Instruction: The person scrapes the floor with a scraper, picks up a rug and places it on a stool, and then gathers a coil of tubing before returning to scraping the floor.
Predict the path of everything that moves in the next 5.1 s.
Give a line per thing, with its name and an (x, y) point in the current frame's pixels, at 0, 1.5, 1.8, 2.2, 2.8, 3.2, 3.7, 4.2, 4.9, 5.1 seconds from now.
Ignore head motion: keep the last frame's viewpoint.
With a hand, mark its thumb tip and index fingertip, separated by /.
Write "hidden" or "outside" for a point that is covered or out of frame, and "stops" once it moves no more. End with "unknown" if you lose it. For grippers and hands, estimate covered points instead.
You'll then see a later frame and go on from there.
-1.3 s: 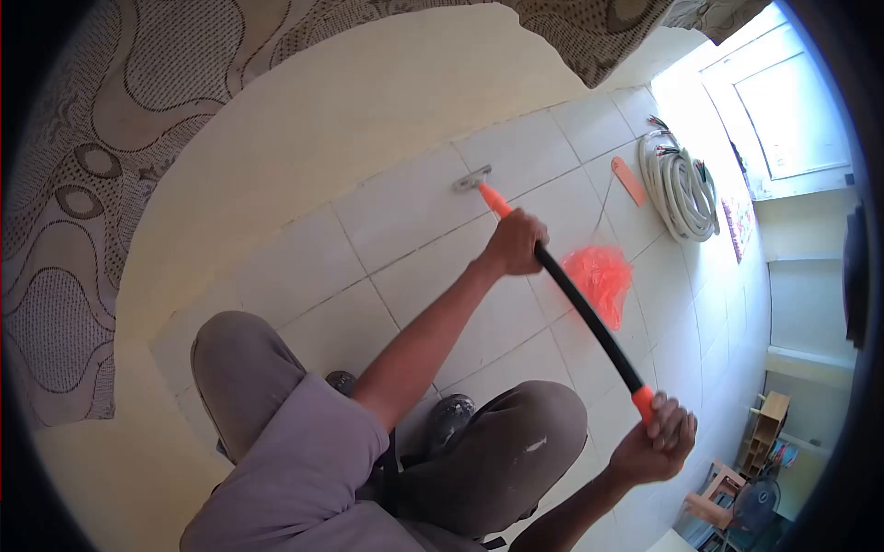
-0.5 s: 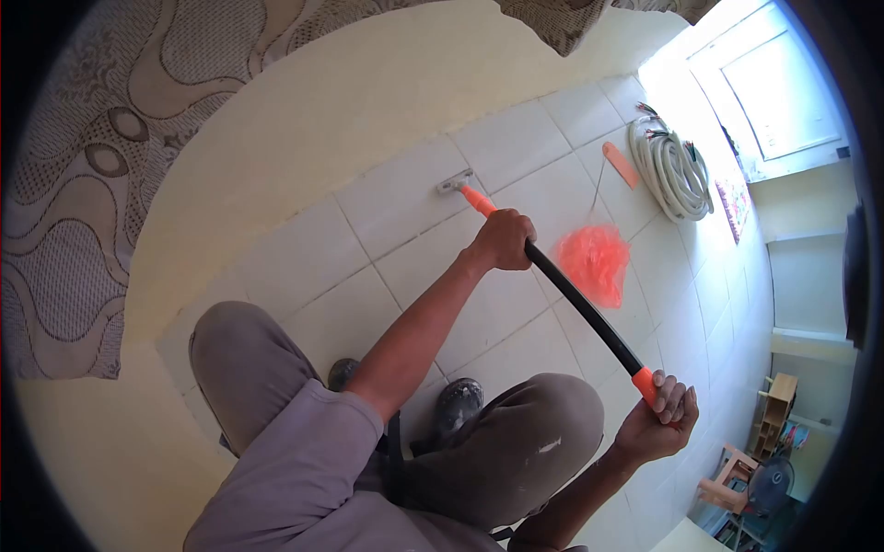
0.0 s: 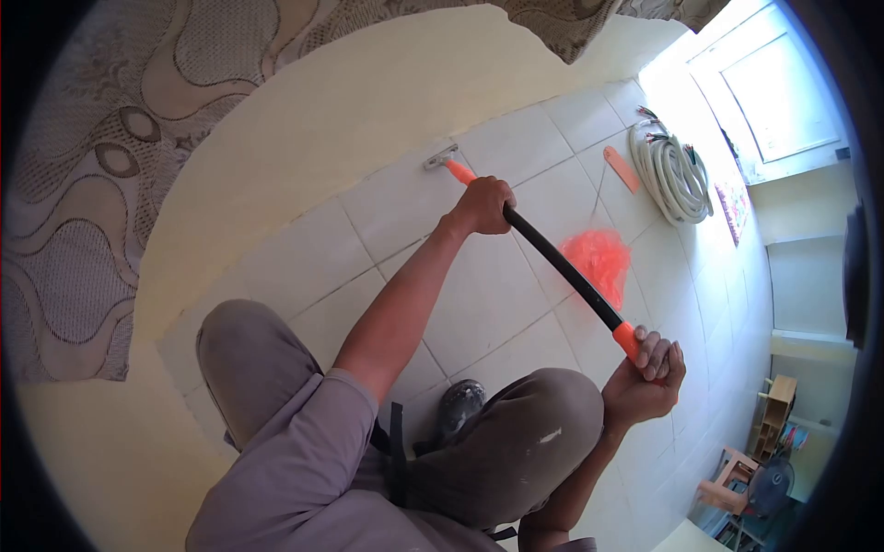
orange and black long-handled scraper: (546, 248) (603, 299) (606, 313) (604, 313) (590, 313) (575, 308) (578, 321) (573, 320) (566, 296) (569, 313)
left hand: (496, 217)/(495, 217) (571, 268)/(565, 268) (580, 287)/(576, 286) (575, 278)/(569, 279) (563, 272)/(559, 275) (547, 271)/(544, 273) (552, 286)/(550, 288) (548, 291)/(546, 295) (537, 268)/(531, 267) (540, 279)/(538, 280)
right hand: (678, 349)/(663, 378) (708, 423)/(691, 446) (708, 441)/(690, 464) (708, 440)/(690, 464) (700, 448)/(677, 472) (685, 439)/(664, 462) (684, 437)/(668, 451) (678, 416)/(662, 441) (670, 395)/(654, 422) (665, 423)/(650, 437)

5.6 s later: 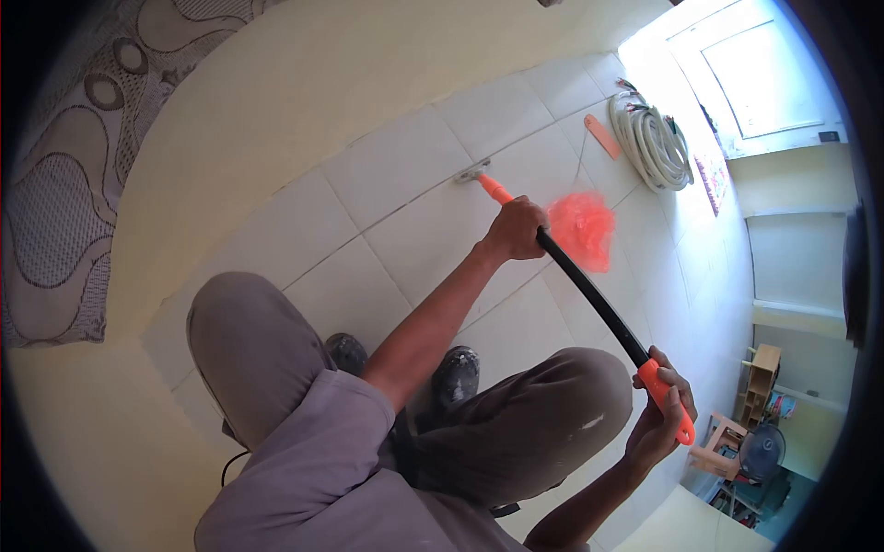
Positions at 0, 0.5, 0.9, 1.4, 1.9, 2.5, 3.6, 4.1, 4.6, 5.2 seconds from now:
orange and black long-handled scraper: (573, 272) (507, 284) (431, 277) (437, 275) (430, 243) (395, 198) hidden hidden hidden outside
left hand: (539, 235)/(536, 237) (495, 201)/(484, 226) (462, 205)/(461, 227) (472, 192)/(462, 218) (474, 216)/(475, 217) (479, 220)/(450, 257) unknown
right hand: (671, 392)/(662, 367) (527, 479)/(559, 461) (345, 443)/(351, 429) (351, 439)/(357, 417) (440, 449)/(473, 416) (464, 445)/(520, 433) outside outside outside outside

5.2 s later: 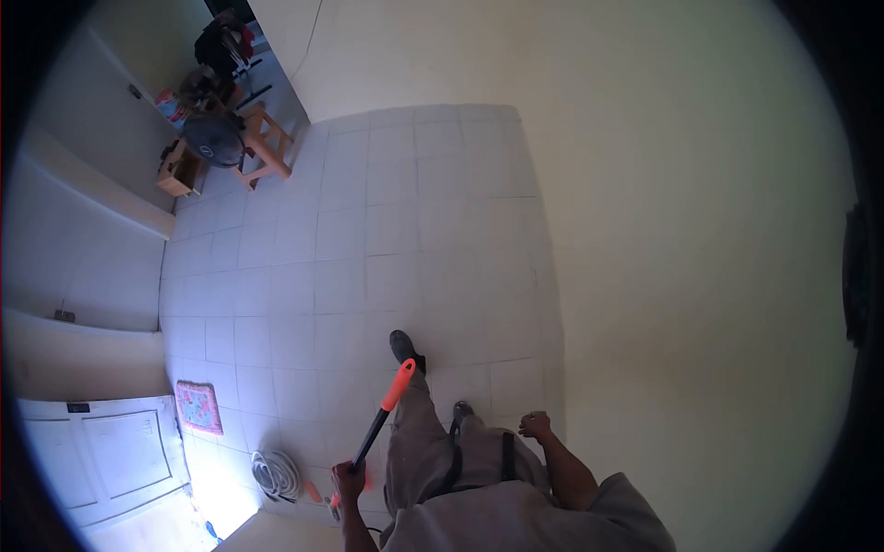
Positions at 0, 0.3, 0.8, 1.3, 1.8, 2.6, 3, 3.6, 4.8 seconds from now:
orange and black long-handled scraper: (369, 440) (331, 363) (352, 243) (381, 156) (393, 101) (432, 96) (431, 99) (415, 97) (408, 95)
left hand: (364, 460)/(356, 473) (329, 379)/(317, 394) (333, 249)/(325, 256) (359, 156)/(357, 159) (382, 113)/(382, 112) (431, 104)/(433, 101) (435, 106)/(432, 103) (420, 104)/(416, 101) (413, 102)/(410, 98)
right hand: (522, 416)/(521, 420) (494, 373)/(492, 376) (473, 346)/(476, 350) (491, 80)/(500, 82) (427, 91)/(439, 100) (432, 95)/(437, 102) (433, 94)/(433, 102) (412, 93)/(412, 100) (401, 92)/(404, 99)

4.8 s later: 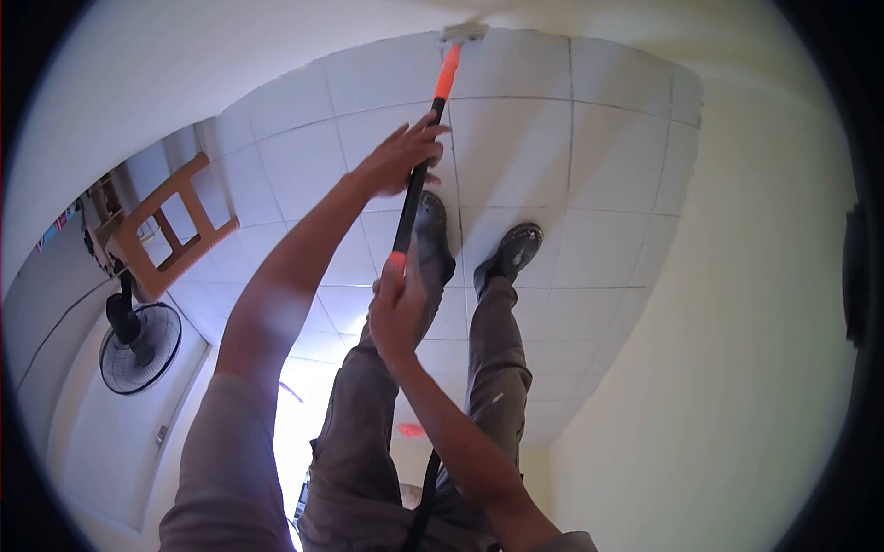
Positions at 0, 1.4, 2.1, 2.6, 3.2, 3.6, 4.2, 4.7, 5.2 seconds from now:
orange and black long-handled scraper: (418, 175) (472, 187) (598, 240) (568, 280) (315, 283) (269, 242) (259, 227) stops
left hand: (437, 182)/(427, 164) (488, 194)/(479, 177) (581, 257)/(608, 232) (484, 318)/(492, 296) (347, 337)/(341, 307) (296, 267)/(284, 247) (278, 230)/(270, 222) (271, 221)/(267, 218) (276, 220)/(274, 217)
right hand: (390, 263)/(407, 243) (456, 283)/(465, 261) (590, 312)/(579, 295) (562, 366)/(555, 347) (333, 352)/(344, 327) (259, 300)/(276, 279) (243, 271)/(257, 256) stops

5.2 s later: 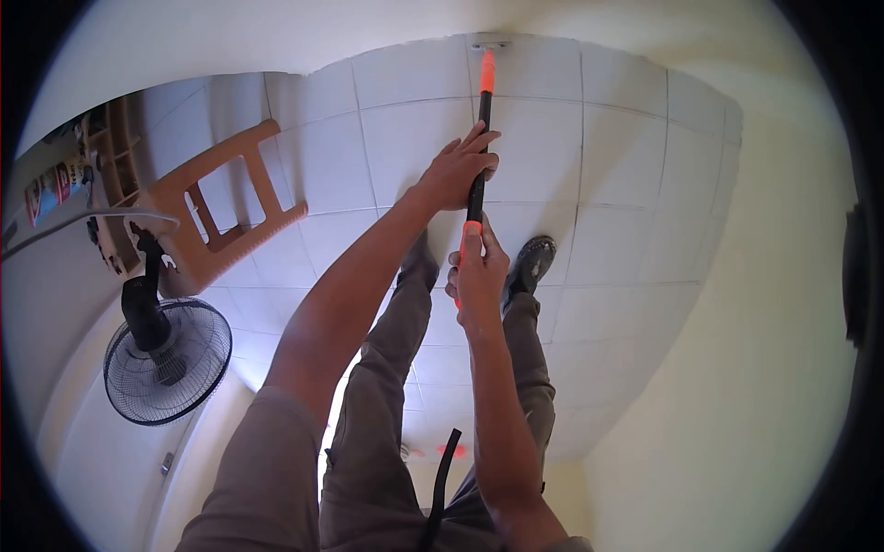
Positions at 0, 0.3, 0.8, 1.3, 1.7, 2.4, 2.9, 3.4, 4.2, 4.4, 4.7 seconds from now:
orange and black long-handled scraper: (479, 175) (487, 170) (430, 205) (401, 171) (399, 170) (425, 169) (422, 172) (434, 165) (370, 171) (368, 177) (364, 177)
left hand: (475, 178)/(481, 173) (485, 178)/(489, 170) (434, 228)/(434, 213) (403, 189)/(404, 174) (401, 186)/(401, 172) (427, 186)/(430, 172) (420, 179)/(430, 171) (435, 181)/(439, 168) (377, 187)/(378, 172) (372, 181)/(372, 169) (370, 186)/(372, 173)
right hand: (471, 224)/(471, 214) (483, 221)/(481, 209) (422, 268)/(428, 251) (386, 222)/(389, 209) (385, 223)/(386, 210) (413, 215)/(419, 205) (406, 224)/(409, 212) (422, 219)/(428, 210) (351, 229)/(366, 212) (347, 232)/(359, 219) (343, 232)/(359, 220)

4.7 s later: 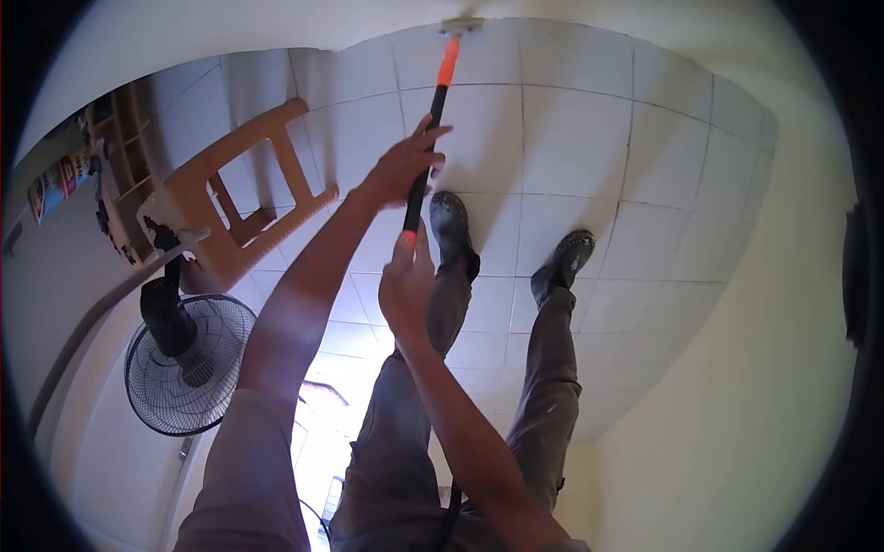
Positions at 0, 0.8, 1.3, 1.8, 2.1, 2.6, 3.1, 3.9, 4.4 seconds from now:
orange and black long-handled scraper: (421, 174) (431, 231) (421, 239) (408, 239) (393, 220) (389, 216) (392, 193) (412, 200) (416, 186)
left hand: (424, 181)/(428, 169) (438, 244)/(439, 234) (426, 246)/(431, 234) (429, 225)/(415, 221) (410, 200)/(398, 198) (402, 200)/(404, 195) (401, 172)/(402, 169) (424, 179)/(423, 175) (425, 165)/(430, 160)
right hand: (403, 237)/(416, 221) (425, 296)/(431, 277) (411, 305)/(418, 287) (404, 307)/(410, 283) (389, 286)/(392, 268) (381, 281)/(390, 260) (388, 259)/(393, 239) (409, 265)/(411, 246) (416, 250)/(415, 232)

